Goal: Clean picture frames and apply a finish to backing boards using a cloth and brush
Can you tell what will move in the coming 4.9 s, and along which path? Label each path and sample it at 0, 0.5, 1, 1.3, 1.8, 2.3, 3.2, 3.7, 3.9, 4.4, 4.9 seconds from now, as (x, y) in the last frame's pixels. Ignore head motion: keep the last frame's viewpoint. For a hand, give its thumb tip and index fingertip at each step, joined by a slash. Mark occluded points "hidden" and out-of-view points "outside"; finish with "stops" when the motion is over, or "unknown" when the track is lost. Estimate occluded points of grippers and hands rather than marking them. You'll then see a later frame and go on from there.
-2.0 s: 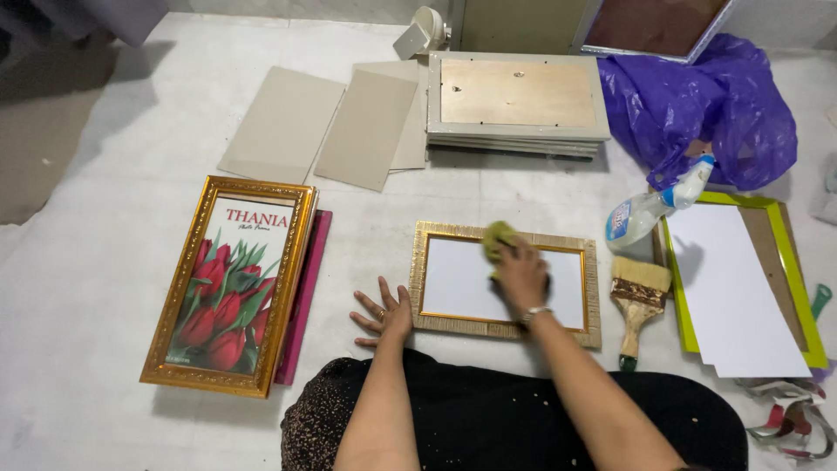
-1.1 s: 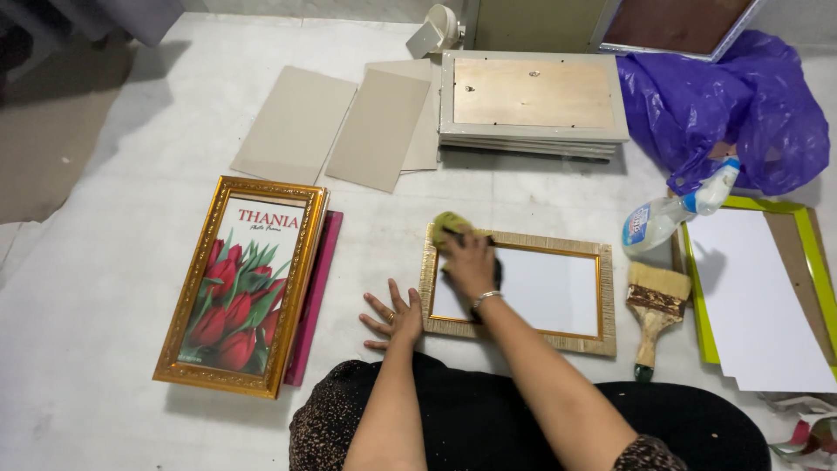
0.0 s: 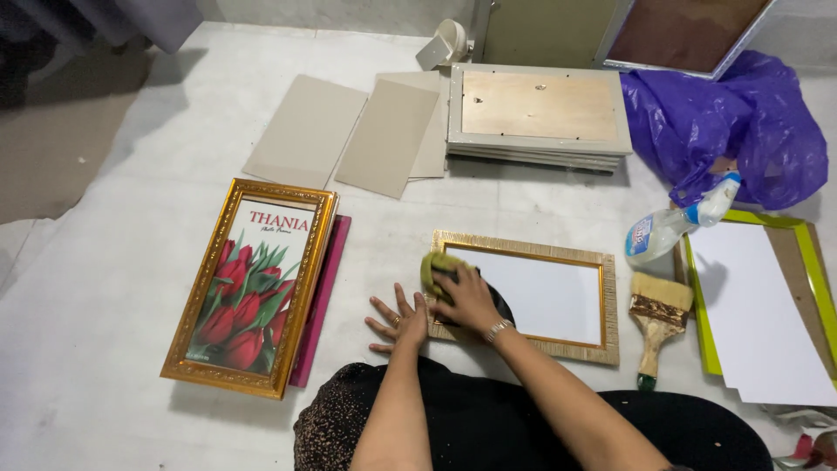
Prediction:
yellow-green cleaning cloth: (451, 279) (505, 316) (463, 302) (495, 257) (579, 290) (470, 289) (476, 308) (564, 329) (518, 331) (592, 279) (554, 316)
right hand: (427, 306)/(431, 274) (503, 289)/(502, 260) (432, 319)/(423, 300) (461, 258)/(461, 235) (541, 277)/(559, 258) (444, 311)/(436, 287) (453, 323)/(449, 299) (528, 318)/(538, 313) (489, 341)/(495, 320) (566, 272)/(580, 250) (527, 339)/(524, 310)

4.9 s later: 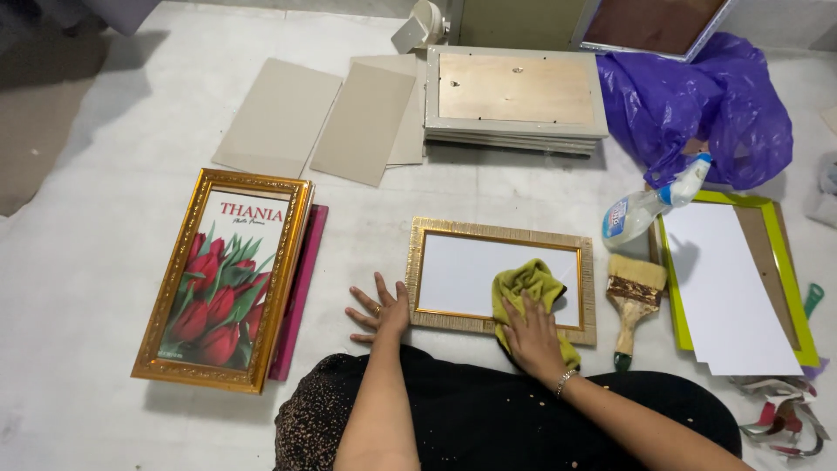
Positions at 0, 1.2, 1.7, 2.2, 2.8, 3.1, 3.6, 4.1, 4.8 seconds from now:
yellow-green cleaning cloth: (531, 304) (450, 257) (437, 247) (435, 298) (451, 230) (578, 268) (446, 250) (571, 292) (444, 275)
right hand: (505, 327)/(502, 298) (422, 274)/(418, 247) (416, 266)/(406, 243) (407, 327)/(408, 300) (430, 241)/(425, 215) (557, 265)/(566, 243) (418, 259)/(416, 233) (542, 288)/(561, 271) (426, 298)/(420, 273)

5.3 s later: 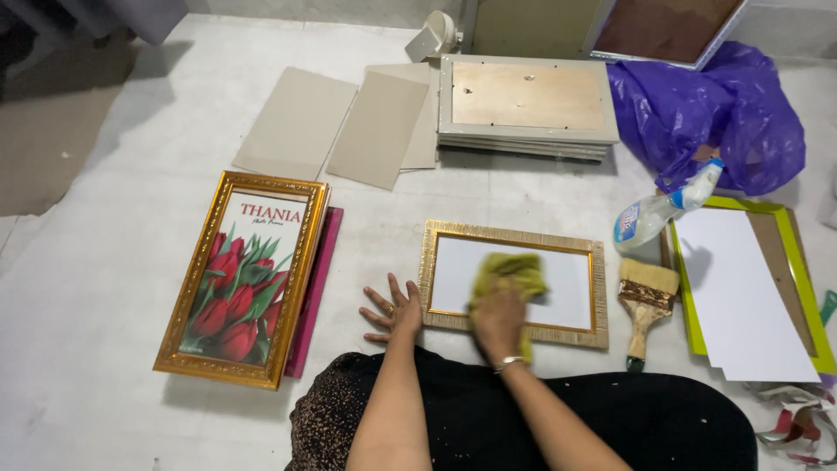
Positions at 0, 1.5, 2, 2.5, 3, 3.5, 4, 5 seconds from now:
yellow-green cleaning cloth: (507, 290) (526, 280) (521, 244) (446, 257) (447, 286) (456, 236) (583, 266) (600, 301)
left hand: (409, 280)/(388, 277) (413, 279)/(390, 276) (411, 279)/(389, 275) (408, 277)/(389, 274) (406, 278)/(387, 274) (408, 278)/(389, 275) (410, 280)/(388, 276) (422, 294)/(396, 282)
right hand: (484, 296)/(488, 295) (493, 296)/(502, 288) (498, 246)/(502, 222) (432, 281)/(419, 260) (425, 310)/(420, 283) (441, 249)/(438, 222) (558, 264)/(577, 245) (574, 303)/(590, 284)

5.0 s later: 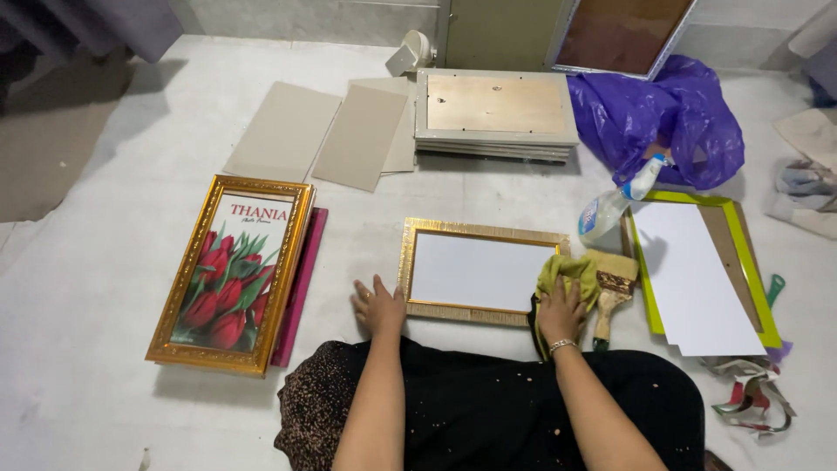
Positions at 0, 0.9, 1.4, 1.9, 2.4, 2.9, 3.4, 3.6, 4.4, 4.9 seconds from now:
yellow-green cleaning cloth: (566, 290) (548, 286) (440, 282) (485, 278) (422, 228) (545, 268) (436, 274) (542, 286) (453, 253) (438, 279)
left hand: (400, 287)/(375, 277) (418, 292)/(417, 297) (387, 280)/(401, 281) (375, 274)/(393, 276) (380, 275)/(400, 277) (385, 273)/(403, 274) (385, 274)/(402, 276) (383, 274)/(401, 276) (381, 274)/(397, 279) (364, 272)/(399, 273)
right hand: (543, 292)/(557, 275) (515, 290)/(533, 277) (421, 318)/(429, 292) (463, 286)/(468, 282) (405, 234)/(408, 209) (525, 268)/(535, 255) (425, 303)/(426, 281) (520, 290)/(529, 278) (438, 265)/(436, 241) (415, 309)/(423, 287)

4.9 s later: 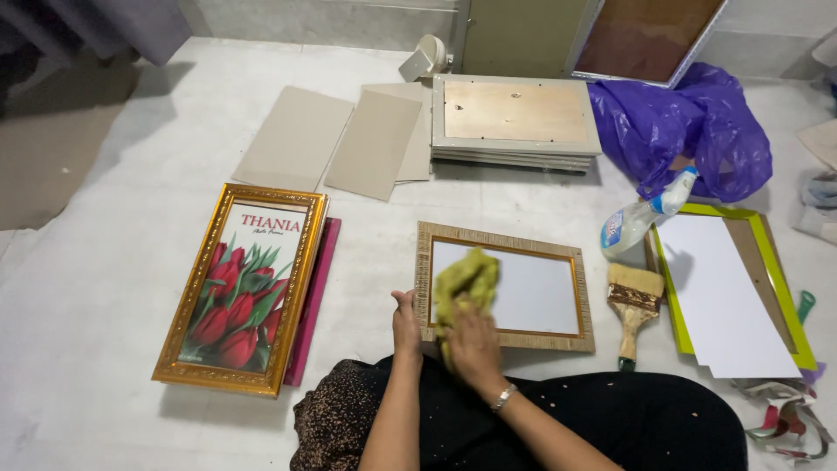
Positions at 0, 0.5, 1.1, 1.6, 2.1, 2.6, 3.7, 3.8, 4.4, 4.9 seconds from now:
yellow-green cleaning cloth: (466, 296) (458, 251) (514, 256) (538, 296) (564, 305) (579, 257) (448, 264) (473, 274) (456, 284) (580, 323)
left hand: (391, 288)/(425, 288) (413, 286)/(424, 289) (421, 287)/(433, 289) (423, 288)/(436, 291) (420, 289)/(435, 294) (424, 287)/(438, 296) (416, 289)/(429, 291) (417, 289)/(429, 292) (403, 290)/(430, 292) (410, 288)/(431, 290)
right hand: (442, 327)/(449, 303) (438, 268)/(444, 243) (499, 250)/(510, 222) (519, 299)/(530, 275) (544, 308)/(560, 290) (562, 251)/(574, 234) (441, 291)/(436, 265) (464, 296)/(464, 286) (438, 320)/(441, 289) (562, 316)/(581, 308)

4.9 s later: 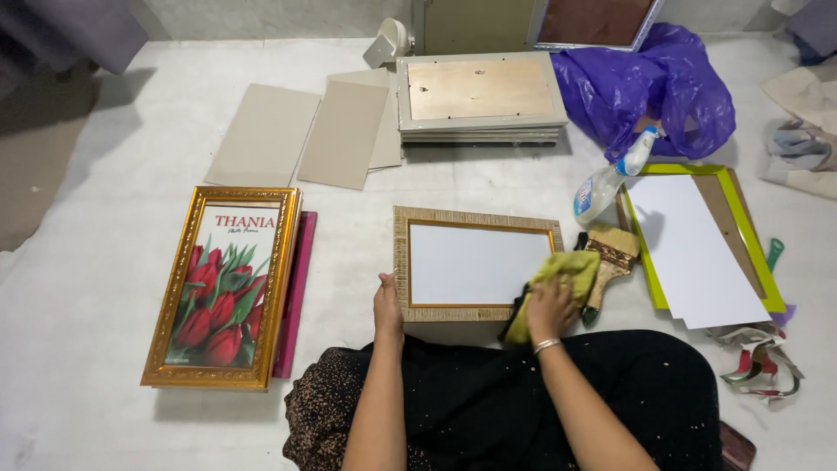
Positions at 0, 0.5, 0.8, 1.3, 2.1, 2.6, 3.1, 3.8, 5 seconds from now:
yellow-green cleaning cloth: (556, 288) (408, 268) (408, 258) (503, 237) (489, 262) (483, 258) (356, 224) (351, 258) (351, 258)
beige and gold picture frame with white insert: (480, 266) (479, 264) (481, 262) (484, 260) (479, 262) (478, 259) (481, 257) (480, 259) (505, 261)
left hand: (381, 271)/(403, 272) (355, 278)/(395, 262) (364, 274)/(398, 266) (398, 268)/(413, 277) (395, 270)/(408, 269) (375, 268)/(406, 266) (396, 276)/(409, 275) stops
right hand: (536, 283)/(553, 273) (404, 322)/(394, 289) (406, 298)/(392, 268) (497, 233)/(503, 195) (479, 283)/(477, 267) (450, 267)/(465, 252) (333, 218)/(335, 189) (566, 273)/(570, 265) (616, 250)/(595, 266)

